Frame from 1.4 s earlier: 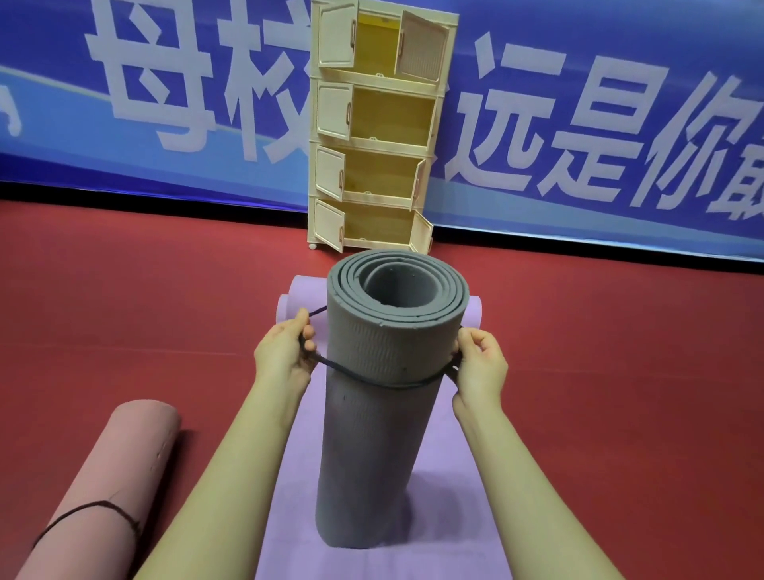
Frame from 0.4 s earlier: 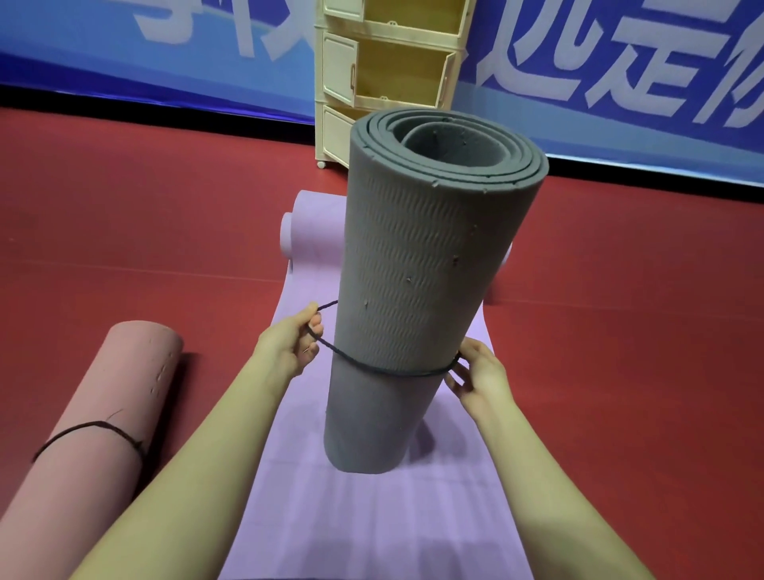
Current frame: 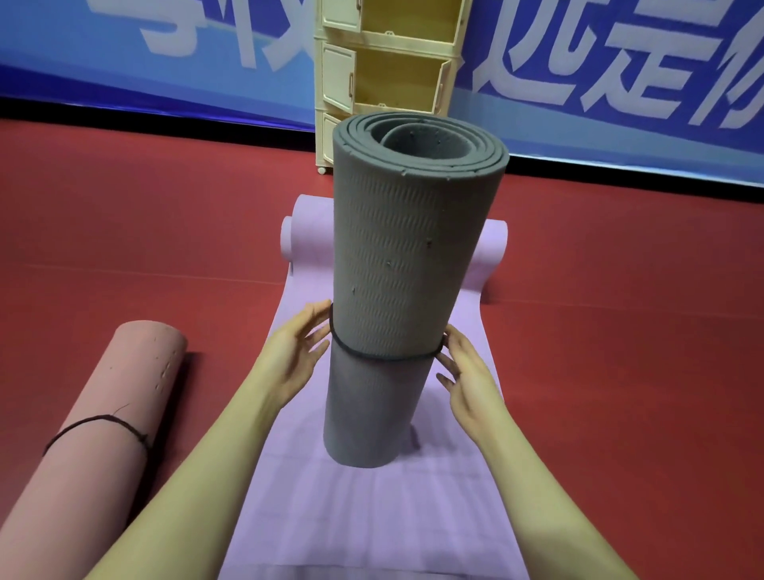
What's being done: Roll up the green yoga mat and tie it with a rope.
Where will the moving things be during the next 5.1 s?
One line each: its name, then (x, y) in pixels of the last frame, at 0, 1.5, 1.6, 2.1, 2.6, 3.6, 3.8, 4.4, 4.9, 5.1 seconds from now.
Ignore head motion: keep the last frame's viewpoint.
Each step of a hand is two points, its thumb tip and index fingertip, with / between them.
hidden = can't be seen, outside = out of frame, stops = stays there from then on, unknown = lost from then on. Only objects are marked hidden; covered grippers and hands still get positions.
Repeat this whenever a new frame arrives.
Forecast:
rolled green yoga mat: (394, 299) (168, 376) (170, 406) (187, 502) (135, 524) (126, 544) (131, 532) (142, 533) (84, 523) (81, 527)
black rope loop: (387, 358) (199, 309) (196, 343) (222, 396) (205, 388) (199, 408) (196, 403) (209, 405) (132, 395) (125, 400)
rolled pink yoga mat tied with rope: (98, 445) (98, 445) (98, 445) (17, 535) outside outside outside outside outside outside
left hand: (314, 308)/(336, 303) (176, 395)/(100, 327) (180, 418)/(109, 365) (123, 458)/(121, 450) (64, 482)/(62, 459) outside outside outside outside outside
right hand: (446, 336)/(434, 322) (194, 369)/(208, 316) (189, 399)/(201, 348) (201, 452)/(204, 414) (144, 482)/(163, 428) outside/(100, 519) (64, 578)/(89, 524) (107, 529)/(158, 464) (31, 519)/(56, 470) outside/(26, 528)

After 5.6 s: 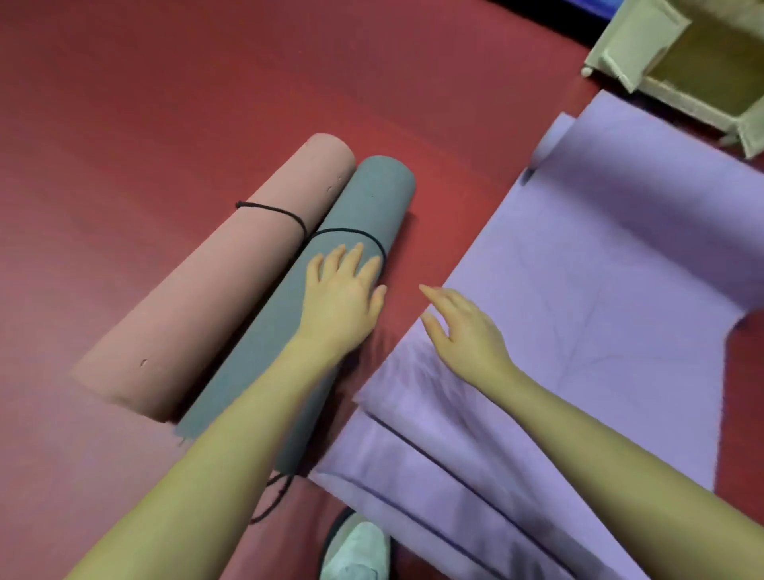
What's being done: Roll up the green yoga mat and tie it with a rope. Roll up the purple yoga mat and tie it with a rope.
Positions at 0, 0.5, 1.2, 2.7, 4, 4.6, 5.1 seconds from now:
purple yoga mat: (597, 311) (597, 311) (540, 416) (525, 449) (523, 439) (525, 434) (529, 425)
left hand: (377, 295)/(366, 281) (541, 423)/(524, 403) (513, 486)/(511, 452) (490, 502)/(481, 480) (489, 473)/(494, 451) (509, 469)/(506, 441) (523, 457)/(510, 433)
right hand: (425, 312)/(422, 283) (580, 450)/(572, 426) (550, 513)/(552, 481) (550, 556)/(545, 540) (541, 520)/(552, 503) (538, 498)/(547, 477) (540, 488)/(551, 466)

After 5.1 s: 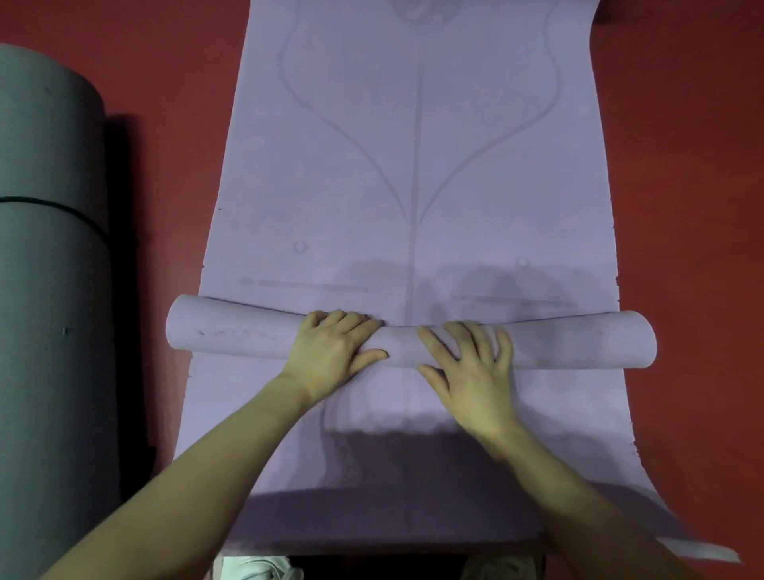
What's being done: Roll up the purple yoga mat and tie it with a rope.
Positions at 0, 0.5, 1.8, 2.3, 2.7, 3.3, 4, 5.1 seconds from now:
purple yoga mat: (408, 287) (409, 275) (409, 272) (410, 352) (411, 344) (411, 307) (410, 261) (417, 335)
left hand: (384, 344)/(374, 319) (383, 330)/(374, 298) (384, 330)/(377, 288) (382, 426)/(384, 372) (390, 401)/(380, 352) (381, 330)/(376, 304) (385, 311)/(374, 261) (399, 405)/(391, 344)
right hand: (423, 359)/(429, 327) (426, 343)/(430, 306) (420, 330)/(428, 296) (423, 425)/(429, 381) (423, 389)/(434, 356) (436, 339)/(441, 308) (416, 320)/(432, 252) (435, 403)/(445, 350)

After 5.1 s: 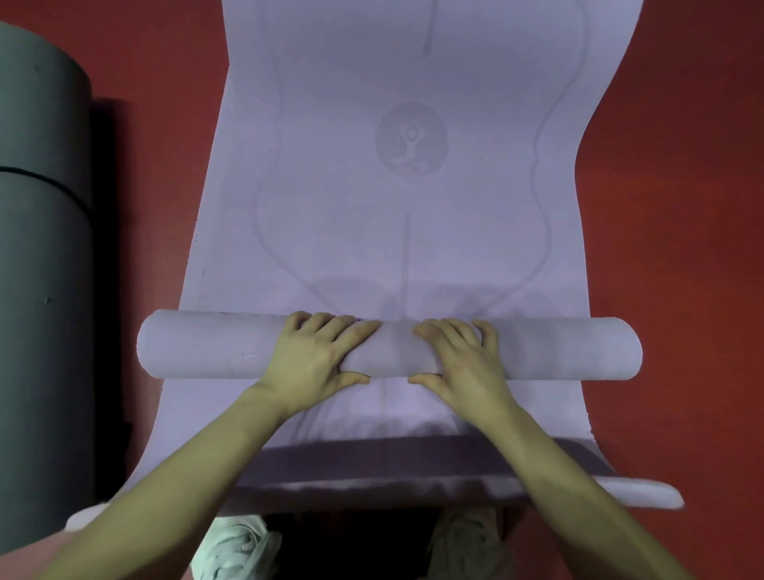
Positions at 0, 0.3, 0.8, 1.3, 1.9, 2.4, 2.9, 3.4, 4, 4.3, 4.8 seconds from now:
purple yoga mat: (394, 311) (394, 324) (396, 297) (393, 261) (390, 232) (391, 258) (392, 329) (388, 318) (389, 276) (393, 252) (394, 225)
left hand: (376, 373)/(370, 320) (375, 382)/(369, 331) (366, 331)/(356, 296) (360, 288)/(348, 260) (370, 287)/(350, 218) (371, 297)/(349, 248) (362, 386)/(347, 320) (361, 345)/(348, 301) (350, 282)/(340, 259) (354, 263)/(345, 237) (354, 277)/(345, 204)
right hand: (409, 376)/(419, 326) (409, 380)/(416, 336) (407, 312)/(405, 289) (394, 292)/(412, 256) (402, 290)/(413, 218) (402, 312)/(412, 249) (402, 396)/(410, 327) (396, 341)/(403, 308) (402, 302)/(409, 270) (409, 291)/(411, 257) (395, 279)/(406, 199)

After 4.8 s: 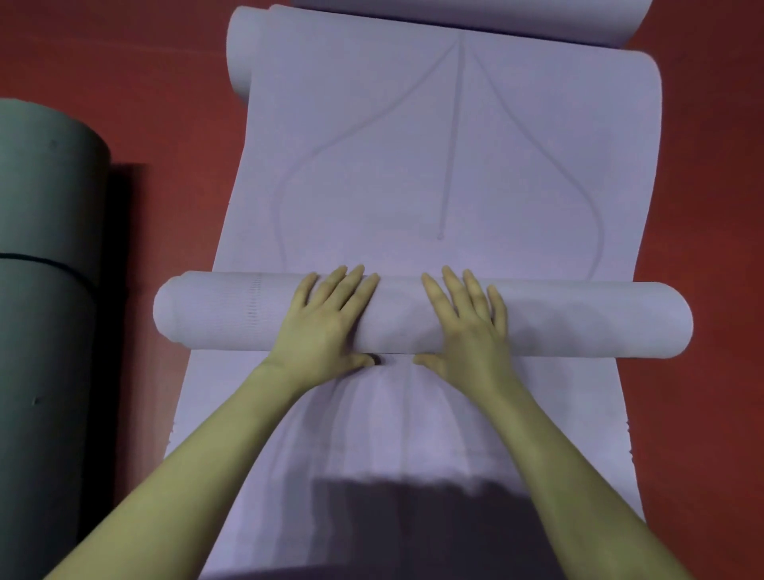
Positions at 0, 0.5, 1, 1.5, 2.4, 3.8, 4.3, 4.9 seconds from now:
purple yoga mat: (418, 305) (414, 333) (415, 427) (414, 384) (412, 317) (411, 433) (413, 385) (417, 331)
left hand: (372, 364)/(364, 282) (382, 381)/(364, 315) (381, 494)/(367, 409) (371, 399)/(355, 361) (380, 369)/(372, 287) (368, 497)/(371, 398) (372, 398)/(360, 354) (368, 341)/(356, 298)
right hand: (418, 362)/(431, 277) (419, 391)/(420, 316) (422, 496)/(425, 406) (430, 399)/(441, 362) (420, 387)/(430, 302) (420, 491)/(418, 403) (419, 371)/(423, 340) (427, 333)/(433, 299)

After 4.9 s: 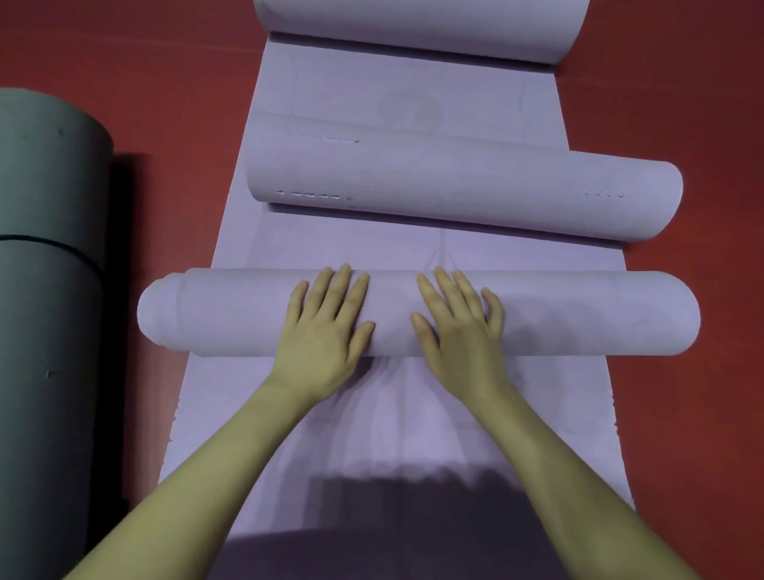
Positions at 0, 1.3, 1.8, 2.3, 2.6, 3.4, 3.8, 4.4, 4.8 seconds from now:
purple yoga mat: (412, 309) (412, 372) (410, 402) (408, 373) (409, 348) (405, 304) (408, 301) (411, 324) (412, 407)
left hand: (365, 318)/(353, 279) (356, 441)/(348, 344) (380, 426)/(345, 374) (386, 361)/(360, 349) (387, 309)/(367, 276) (383, 253)/(366, 214) (388, 361)/(381, 273) (393, 375)/(382, 291) (366, 480)/(379, 369)
right hand: (421, 310)/(426, 279) (422, 448)/(429, 350) (432, 370)/(442, 317) (422, 290)/(452, 251) (430, 265)/(452, 238) (427, 268)/(432, 248) (415, 291)/(425, 261) (424, 388)/(429, 299) (423, 481)/(428, 374)

